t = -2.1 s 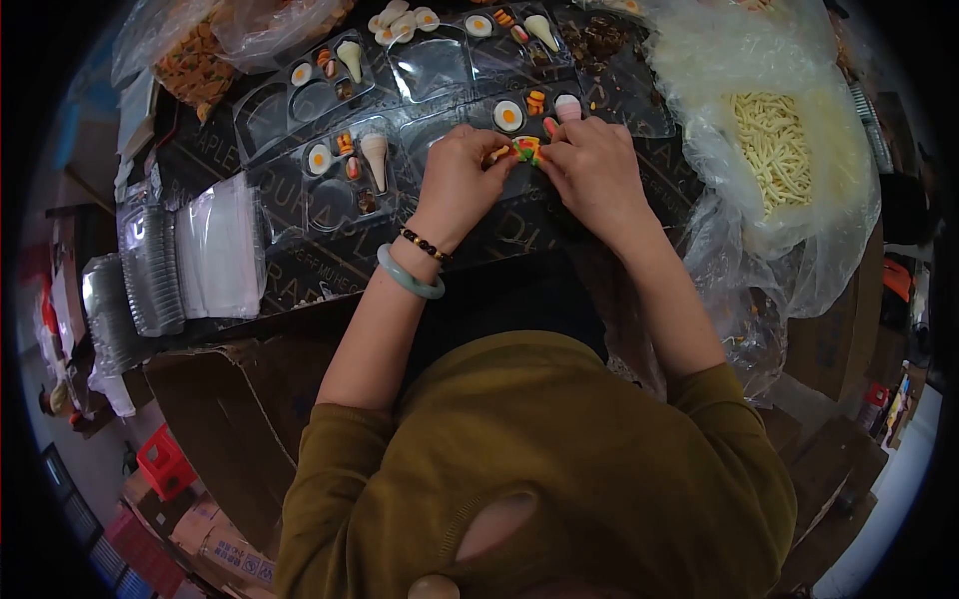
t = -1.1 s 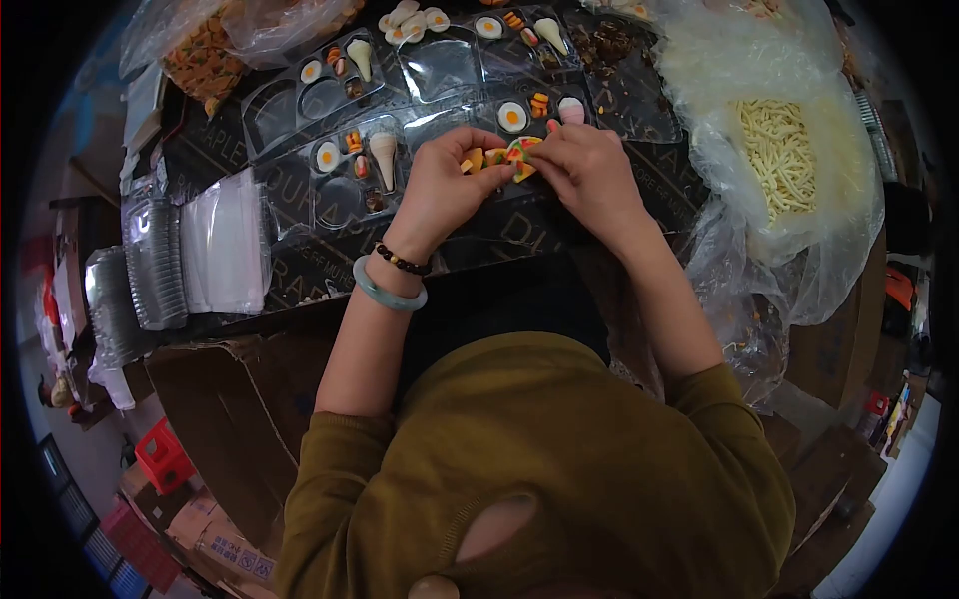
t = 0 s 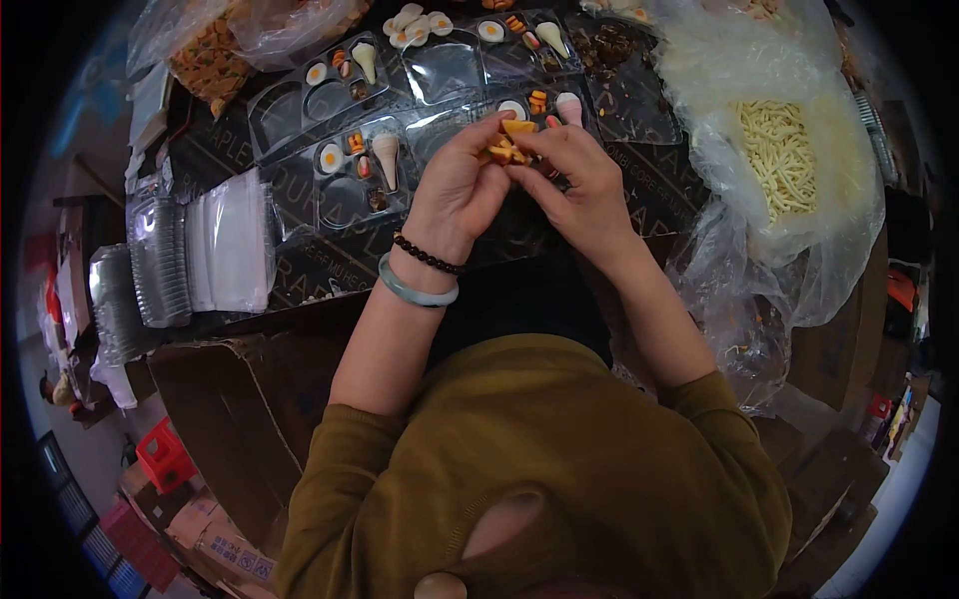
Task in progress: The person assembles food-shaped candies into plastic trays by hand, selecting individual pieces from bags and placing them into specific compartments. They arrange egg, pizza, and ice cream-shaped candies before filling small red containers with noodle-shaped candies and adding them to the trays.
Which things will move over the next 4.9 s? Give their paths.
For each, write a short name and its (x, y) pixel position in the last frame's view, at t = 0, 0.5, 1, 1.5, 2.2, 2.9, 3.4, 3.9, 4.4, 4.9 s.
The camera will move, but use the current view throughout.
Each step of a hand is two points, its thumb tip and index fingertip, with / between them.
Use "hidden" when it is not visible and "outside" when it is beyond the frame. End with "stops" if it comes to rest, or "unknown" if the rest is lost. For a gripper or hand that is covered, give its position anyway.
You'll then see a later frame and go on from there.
handful of pizza slice candies: (503, 151) (483, 155) (489, 161) hidden hidden (464, 154) (422, 87) (447, 50) (457, 47) hidden
pizza slice candy: hidden hidden hidden hidden hidden (500, 162) (516, 83) (501, 49) hidden hidden
left hand: (493, 117)/(507, 116) (501, 143)/(504, 140) (510, 161)/(511, 147) (507, 175)/(532, 158) (507, 177)/(538, 165) (500, 148)/(505, 141) (458, 70)/(464, 75) (468, 48)/(470, 41) (489, 46)/(490, 41) (506, 57)/(504, 52)
right hand: (519, 168)/(520, 138) (556, 163)/(550, 152) (549, 174)/(550, 166) (568, 196)/(574, 164) (579, 185)/(583, 155) (534, 202)/(534, 168) (523, 82)/(519, 77) (516, 41)/(520, 43) (510, 47)/(508, 41) (528, 47)/(530, 46)

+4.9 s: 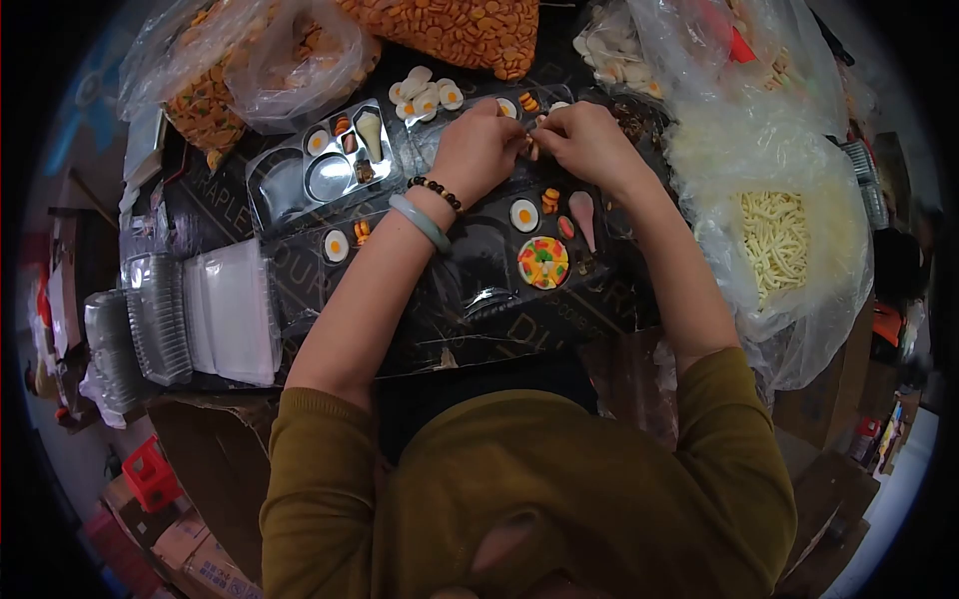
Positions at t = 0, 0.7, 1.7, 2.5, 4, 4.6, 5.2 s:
left hand: (519, 145)/(516, 138) (510, 137)/(506, 132) (516, 139)/(521, 124) (485, 134)/(491, 121) (495, 150)/(507, 111) (493, 149)/(495, 130) (504, 152)/(503, 145)
right hand: (543, 138)/(544, 133) (536, 136)/(541, 129) (638, 291)/(627, 265) (527, 150)/(513, 138) (545, 142)/(545, 129) (514, 147)/(517, 140) (538, 160)/(547, 152)

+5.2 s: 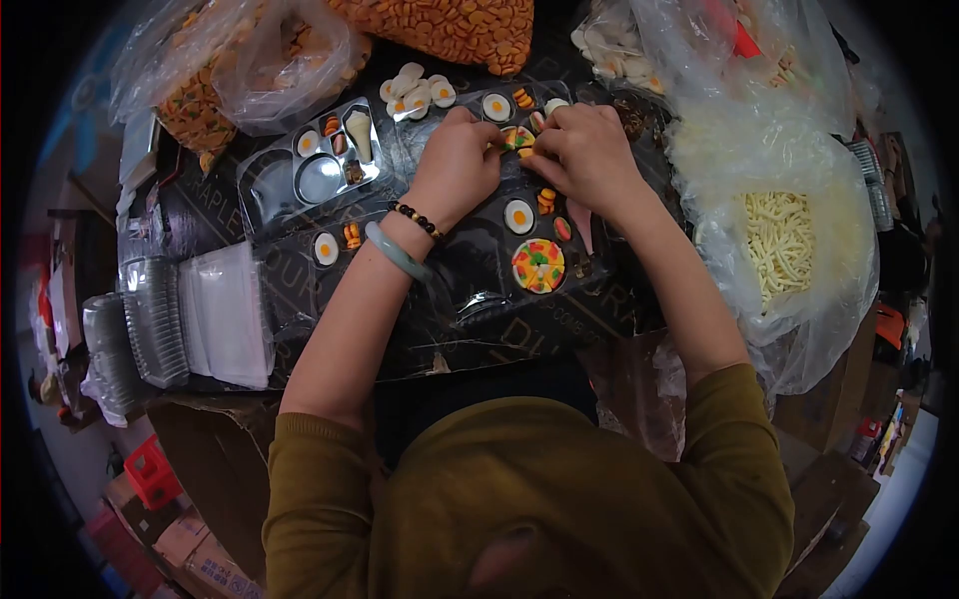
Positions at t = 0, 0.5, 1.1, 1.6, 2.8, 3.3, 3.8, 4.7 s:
left hand: (497, 150)/(497, 143) (492, 150)/(496, 142) (500, 124)/(502, 117) (497, 106)/(505, 109) (506, 196)/(517, 160) (169, 39)/(164, 28) (208, 26)/(205, 28) (372, 99)/(382, 79)
right hand: (533, 159)/(542, 151) (521, 154)/(518, 147) (522, 158)/(511, 153) (528, 130)/(522, 123) (562, 176)/(560, 151) (607, 170)/(603, 145) (581, 173)/(574, 155) (413, 126)/(398, 87)

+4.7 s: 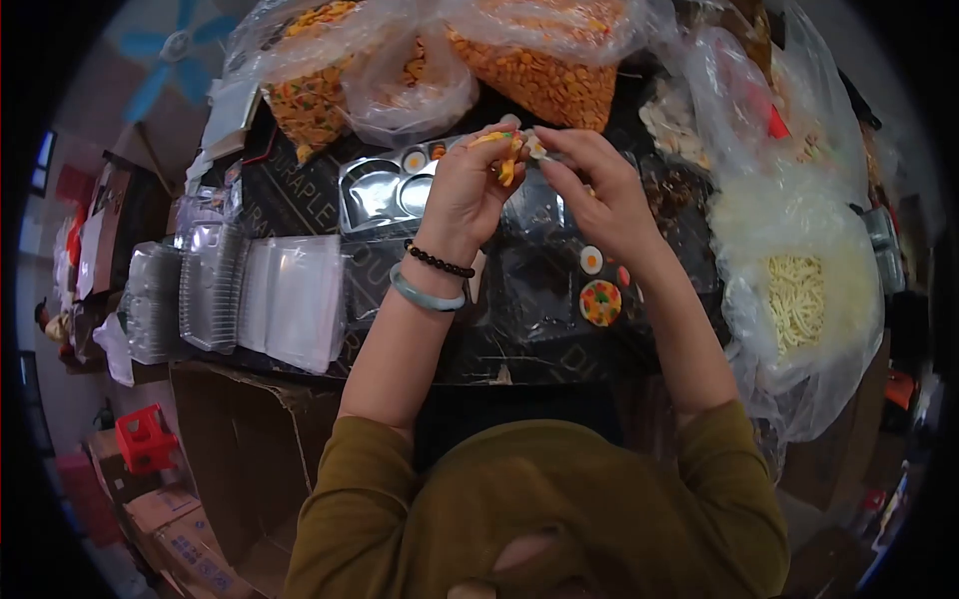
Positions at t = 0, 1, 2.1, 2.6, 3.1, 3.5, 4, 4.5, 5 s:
handful of pizza slice candies: (502, 153) (582, 218) (566, 197) (559, 187) (539, 195) (507, 217) (491, 264) (435, 291) (408, 239)
left hand: (505, 139)/(511, 125) (590, 212)/(590, 210) (578, 206)/(572, 194) (575, 197)/(571, 191) (549, 151)/(550, 156) (518, 212)/(520, 203) (482, 240)/(494, 234) (429, 264)/(438, 260) (410, 214)/(426, 207)
right hand: (547, 168)/(538, 136) (605, 210)/(598, 209) (609, 218)/(610, 211) (602, 217)/(607, 211) (610, 199)/(611, 183) (532, 232)/(528, 214) (617, 218)/(614, 208) (608, 222)/(608, 218) (435, 220)/(430, 216)

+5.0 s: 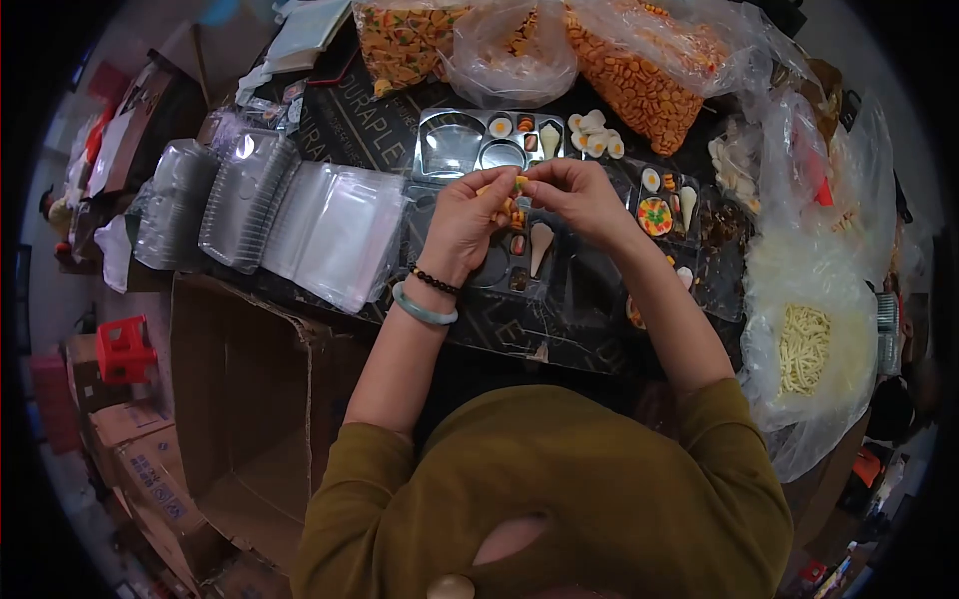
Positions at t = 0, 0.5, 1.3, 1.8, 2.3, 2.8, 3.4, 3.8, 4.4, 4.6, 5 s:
handful of pizza slice candies: (494, 198) (456, 161) (470, 141) hidden hidden hidden hidden (464, 148) (468, 138) (473, 141) (462, 148)
left hand: (506, 174)/(518, 173) (456, 147)/(466, 138) (479, 148)/(479, 140) (494, 138)/(488, 132) (491, 156)/(480, 151) (486, 153)/(482, 151) (484, 153)/(474, 155) (489, 155)/(480, 151) (483, 144)/(483, 119) (489, 147)/(490, 122) (475, 155)/(475, 124)
right hand: (526, 187)/(518, 183) (492, 135)/(488, 125) (504, 137)/(500, 134) (505, 139)/(502, 143) (515, 145)/(513, 142) (519, 163)/(512, 156) (499, 175)/(497, 167) (508, 157)/(505, 151) (501, 141)/(499, 132) (498, 143)/(499, 137) (509, 172)/(496, 169)

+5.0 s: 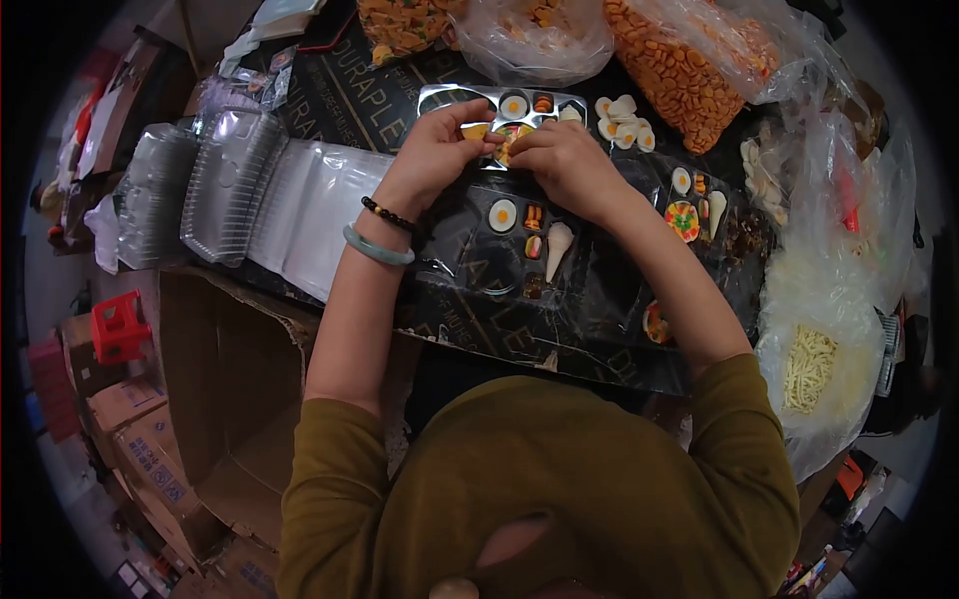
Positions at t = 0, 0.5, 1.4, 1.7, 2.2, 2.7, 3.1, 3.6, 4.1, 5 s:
handful of pizza slice candies: hidden hidden hidden hidden hidden hidden outside (485, 112) (453, 189) (483, 142)
pizza slice candy: hidden hidden hidden hidden hidden hidden hidden (498, 87) (534, 134) (519, 152)
left hand: (490, 141)/(491, 103) (507, 165)/(513, 147) (500, 185)/(503, 164) (499, 184)/(502, 163) (492, 152)/(495, 118) outside outside (470, 78)/(491, 74) (474, 142)/(478, 131) (501, 151)/(484, 143)
right hand: (529, 162)/(514, 159) (546, 143)/(544, 132) (536, 145)/(537, 141) (528, 134)/(530, 126) (539, 145)/(548, 141) (576, 179)/(576, 168) (583, 172)/(583, 161) (555, 118)/(547, 92) (543, 130)/(538, 127) (524, 158)/(529, 153)

